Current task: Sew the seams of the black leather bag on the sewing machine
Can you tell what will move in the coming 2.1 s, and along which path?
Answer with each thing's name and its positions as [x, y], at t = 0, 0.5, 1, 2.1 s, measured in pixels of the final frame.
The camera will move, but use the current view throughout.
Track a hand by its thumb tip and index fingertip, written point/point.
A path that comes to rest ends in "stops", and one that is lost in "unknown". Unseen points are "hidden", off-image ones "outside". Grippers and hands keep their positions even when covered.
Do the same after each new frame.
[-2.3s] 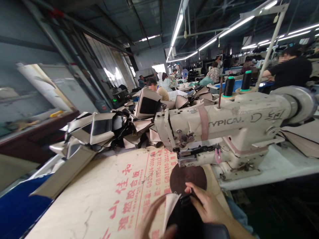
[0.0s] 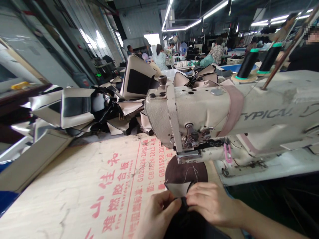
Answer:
black leather bag with beige lining: [185, 220] [182, 228] [184, 230] [183, 221]
left hand: [181, 199]/[173, 213] [177, 199]/[175, 210] [163, 219]/[178, 202] [167, 210]/[174, 196]
right hand: [190, 212]/[188, 209] [186, 210]/[182, 205] [186, 206]/[183, 203] [189, 196]/[186, 197]

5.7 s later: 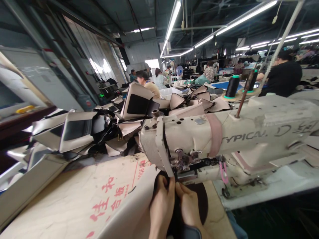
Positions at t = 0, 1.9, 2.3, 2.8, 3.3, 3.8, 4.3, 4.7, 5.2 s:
black leather bag with beige lining: [145, 209] [143, 210] [142, 210] [143, 211] [142, 211] [143, 213] [146, 212] [145, 212] [142, 217]
left hand: [172, 177]/[169, 183] [169, 173]/[166, 180] [168, 173]/[165, 175] [169, 172]/[165, 171] [169, 172]/[166, 172] [170, 173]/[165, 181] [170, 173]/[165, 180] [169, 172]/[165, 178] [169, 171]/[168, 173]

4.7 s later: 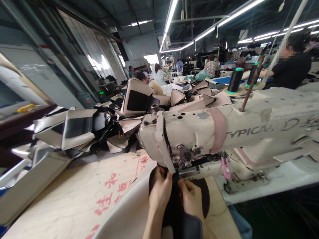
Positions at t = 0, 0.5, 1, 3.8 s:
left hand: [170, 169]/[166, 175] [169, 167]/[168, 169] [170, 165]/[170, 164] unknown
right hand: [180, 181]/[182, 195] [179, 177]/[178, 190] [179, 175]/[177, 189] [159, 207]/[164, 179]

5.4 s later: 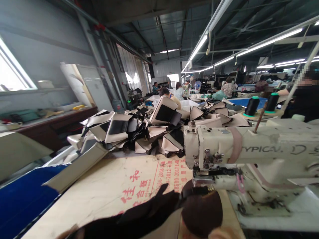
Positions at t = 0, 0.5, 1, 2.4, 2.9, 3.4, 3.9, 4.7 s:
black leather bag with beige lining: [137, 220] outside outside [201, 219] [206, 222] [210, 221] [206, 228] outside
right hand: [214, 231]/[209, 213] [174, 228]/[169, 211] [206, 212]/[193, 197] [210, 192]/[201, 184] [215, 210]/[206, 201] [217, 216]/[209, 211] [212, 212]/[209, 205] [213, 203]/[209, 202]

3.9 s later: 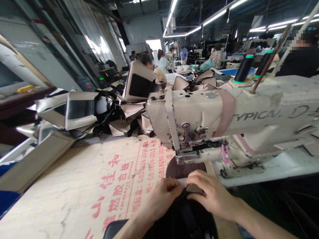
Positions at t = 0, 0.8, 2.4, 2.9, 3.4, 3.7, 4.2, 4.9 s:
black leather bag with beige lining: [182, 218] [184, 231] [148, 170] [128, 169] [130, 173] [132, 167] [132, 167] [130, 166]
left hand: [185, 186]/[179, 198] [174, 202]/[186, 190] unknown
right hand: [190, 198]/[187, 191] [191, 189]/[186, 189] [177, 156]/[172, 162] [175, 159]/[171, 162] [177, 160]/[172, 162] [176, 160]/[171, 160] stops

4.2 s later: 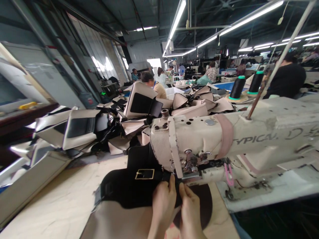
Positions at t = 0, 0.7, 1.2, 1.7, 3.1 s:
black leather bag with beige lining: [135, 194] [132, 192] [133, 191] [133, 190] [138, 185]
left hand: [173, 180]/[173, 190] [171, 181]/[171, 185] [171, 177]/[172, 184] [170, 173]/[171, 183] [171, 169]/[171, 179]
right hand: [180, 184]/[175, 181] [179, 183]/[174, 181] [178, 182]/[175, 181] [222, 179]/[221, 176] [286, 178]/[290, 163]

